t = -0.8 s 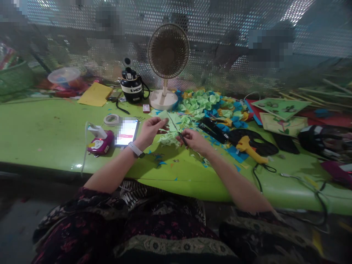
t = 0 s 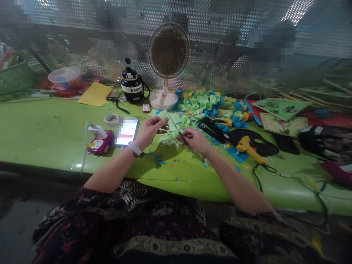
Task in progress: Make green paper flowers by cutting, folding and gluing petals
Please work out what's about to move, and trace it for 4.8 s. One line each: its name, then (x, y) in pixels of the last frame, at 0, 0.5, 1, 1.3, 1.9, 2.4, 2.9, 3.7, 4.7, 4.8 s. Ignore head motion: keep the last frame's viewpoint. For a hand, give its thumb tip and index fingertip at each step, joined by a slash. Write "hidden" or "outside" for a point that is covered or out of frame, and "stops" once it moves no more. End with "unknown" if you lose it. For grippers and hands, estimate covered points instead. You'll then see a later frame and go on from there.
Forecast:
black-handled scissors: (179, 133) (179, 133) (178, 135) (177, 135) (177, 134) (195, 126) (198, 130) stops
small light green paper piece: (164, 117) (166, 118) (166, 125) (165, 125) (165, 127) (163, 128) (166, 132) (172, 133) (177, 134) (176, 135)
left hand: (169, 118)/(164, 124) (172, 121)/(165, 127) (164, 116)/(169, 117) (164, 117)/(169, 118) (161, 119)/(168, 117) (164, 122)/(167, 119) (169, 127)/(172, 122) (175, 138)/(179, 128) (177, 130)/(179, 135) (176, 131)/(177, 134)
right hand: (174, 138)/(182, 139) (174, 137)/(182, 139) (173, 139)/(180, 141) (170, 139)/(180, 142) (176, 134)/(179, 143) (193, 131)/(199, 133) (202, 133)/(202, 134) (178, 132)/(181, 134) (178, 136)/(178, 138) (177, 138)/(176, 139)

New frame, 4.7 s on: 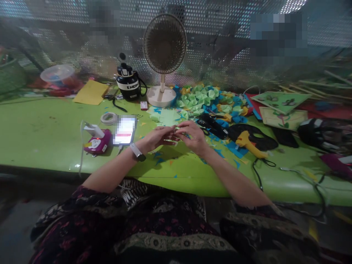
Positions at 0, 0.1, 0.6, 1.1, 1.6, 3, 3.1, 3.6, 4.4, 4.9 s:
small light green paper piece: (175, 131) (174, 132) (173, 135) (176, 134) (175, 136) (176, 141) (176, 141) (178, 131) (178, 128) (178, 128)
dark pen-like craft tool: hidden hidden hidden hidden (199, 128) (193, 131) (190, 133) (193, 131) stops
left hand: (175, 127)/(177, 131) (174, 127)/(175, 131) (174, 129)/(176, 131) (174, 127)/(179, 130) (176, 131)/(175, 136) (178, 138)/(176, 143) (179, 139)/(176, 143) (177, 137)/(173, 130) (178, 133)/(171, 129) (177, 132)/(171, 126)
right hand: (176, 133)/(176, 135) (175, 135)/(175, 136) (190, 137)/(191, 134) (198, 127)/(197, 127) (190, 126)/(197, 134) (180, 131)/(191, 138) (178, 132)/(189, 139) (179, 127)/(189, 137) stops

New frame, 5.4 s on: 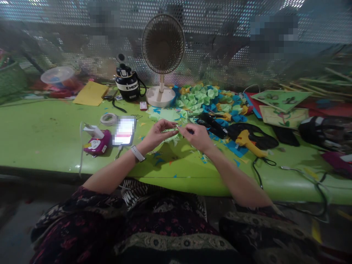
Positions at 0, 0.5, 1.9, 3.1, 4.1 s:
small light green paper piece: (177, 128) (177, 129) (177, 137) (174, 127) (175, 129)
left hand: (177, 133)/(171, 129) (177, 132)/(174, 131) (178, 138)/(177, 136) (172, 125)/(172, 125) (175, 129)/(173, 129)

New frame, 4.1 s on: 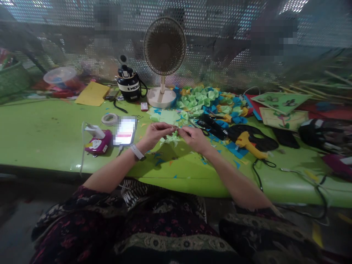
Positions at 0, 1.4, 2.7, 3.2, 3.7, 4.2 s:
left hand: (176, 129)/(174, 130) (176, 127)/(173, 128) (175, 129)/(172, 131) (172, 124)/(166, 129) (172, 124)/(170, 125) (172, 124)/(169, 126)
right hand: (177, 130)/(185, 138) (175, 131)/(182, 140) (176, 131)/(175, 142) (172, 135)/(172, 133) (174, 134)/(174, 136) (175, 133)/(172, 130)

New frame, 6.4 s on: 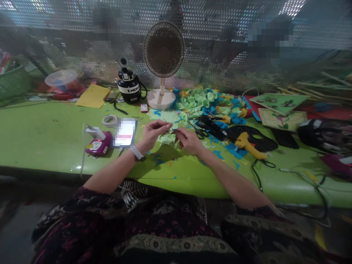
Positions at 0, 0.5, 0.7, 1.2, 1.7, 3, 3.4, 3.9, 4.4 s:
small light green paper piece: (174, 127) (174, 128) (174, 127) (168, 126) (171, 130) (179, 133) stops
dark pen-like craft tool: (179, 133) (179, 133) (179, 133) (178, 134) (193, 128) (194, 126) (196, 126) (194, 127) (192, 127)
left hand: (171, 126)/(168, 126) (171, 126)/(168, 128) (170, 126)/(167, 127) (164, 119)/(162, 122) (170, 125)/(168, 129) (178, 136)/(177, 136) (176, 134)/(177, 135) (177, 133)/(176, 134) (175, 130)/(174, 131)
right hand: (175, 133)/(172, 136) (174, 134)/(173, 138) (173, 134)/(174, 139) (173, 135)/(175, 140) (189, 121)/(188, 126) (181, 125)/(183, 128) (182, 124)/(186, 127) (181, 125)/(184, 129) (182, 124)/(184, 129)

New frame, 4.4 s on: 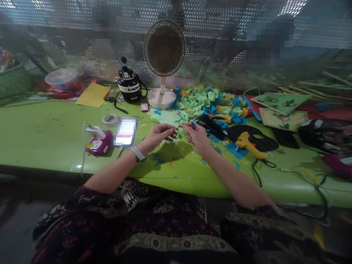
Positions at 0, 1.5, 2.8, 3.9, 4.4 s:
dark pen-like craft tool: (193, 126) (185, 133) stops
right hand: (182, 124)/(184, 128) (177, 132)/(177, 141) (176, 132)/(174, 133) stops

